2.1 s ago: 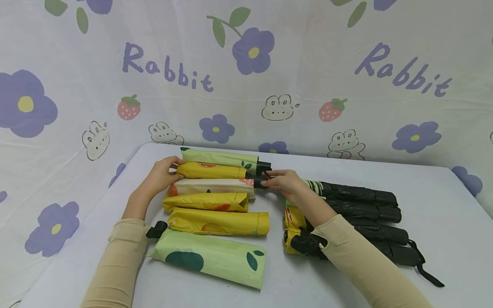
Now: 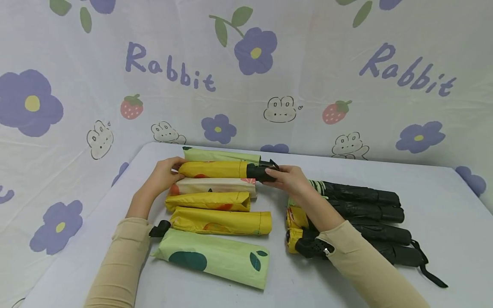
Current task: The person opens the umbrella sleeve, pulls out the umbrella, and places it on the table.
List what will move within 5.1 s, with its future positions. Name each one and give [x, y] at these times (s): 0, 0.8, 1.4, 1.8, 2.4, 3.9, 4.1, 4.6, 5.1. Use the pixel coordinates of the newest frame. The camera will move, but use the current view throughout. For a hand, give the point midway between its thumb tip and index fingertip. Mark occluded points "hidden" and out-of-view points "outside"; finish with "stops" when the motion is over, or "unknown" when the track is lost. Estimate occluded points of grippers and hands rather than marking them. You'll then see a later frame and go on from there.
black and yellow folded umbrella: [257, 172] [259, 171] [260, 171] [262, 171] [263, 170] [263, 167] [263, 167] [265, 169] [268, 168]
right hand: [271, 167] [280, 164] [286, 162] [291, 161] [293, 161] [299, 155] [300, 154] [301, 157] [304, 157]

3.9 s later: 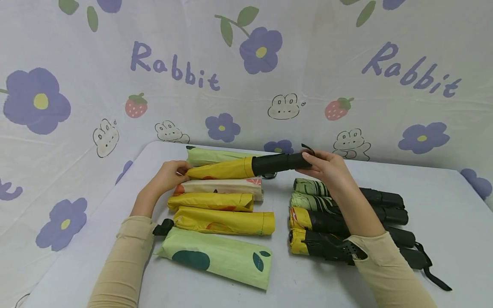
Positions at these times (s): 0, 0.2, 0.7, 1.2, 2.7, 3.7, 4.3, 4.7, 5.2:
black and yellow folded umbrella: [268, 164] [268, 164] [270, 166] [272, 165] [269, 166] [265, 166] [265, 166] [273, 168] [281, 167]
left hand: [201, 172] [201, 172] [207, 170] [204, 170] [211, 162] [203, 170] [204, 173] [201, 171] [202, 168]
right hand: [303, 152] [304, 151] [305, 154] [308, 155] [304, 157] [302, 157] [305, 155] [315, 156] [322, 156]

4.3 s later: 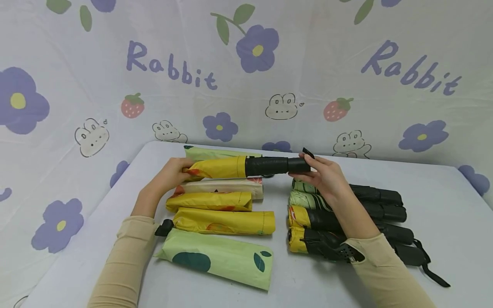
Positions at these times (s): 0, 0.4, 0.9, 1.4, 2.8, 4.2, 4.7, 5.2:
black and yellow folded umbrella: [262, 166] [270, 168] [278, 167] [285, 166] [330, 164] hidden [347, 179] [347, 179]
right hand: [302, 155] [312, 156] [320, 156] [324, 153] [369, 156] unknown

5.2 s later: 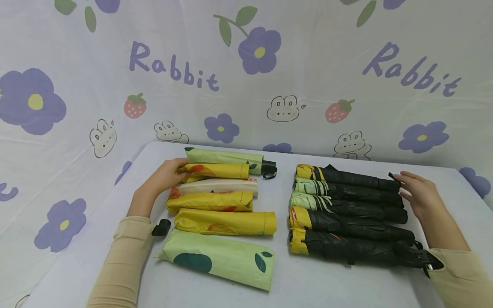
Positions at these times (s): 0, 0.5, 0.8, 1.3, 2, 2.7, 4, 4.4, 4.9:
left hand: [202, 168] [203, 163] [201, 157] [198, 147] [205, 153] [204, 158] [203, 160] stops

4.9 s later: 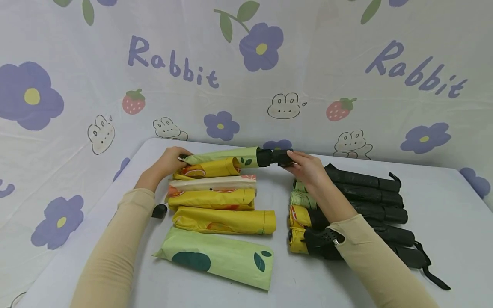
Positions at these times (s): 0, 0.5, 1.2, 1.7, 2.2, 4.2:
black and green folded umbrella: [271, 157] [275, 156] [292, 156] [315, 156] [339, 159] [347, 168]
right hand: [291, 152] [305, 148] [333, 144] [358, 145] [384, 155] [386, 169]

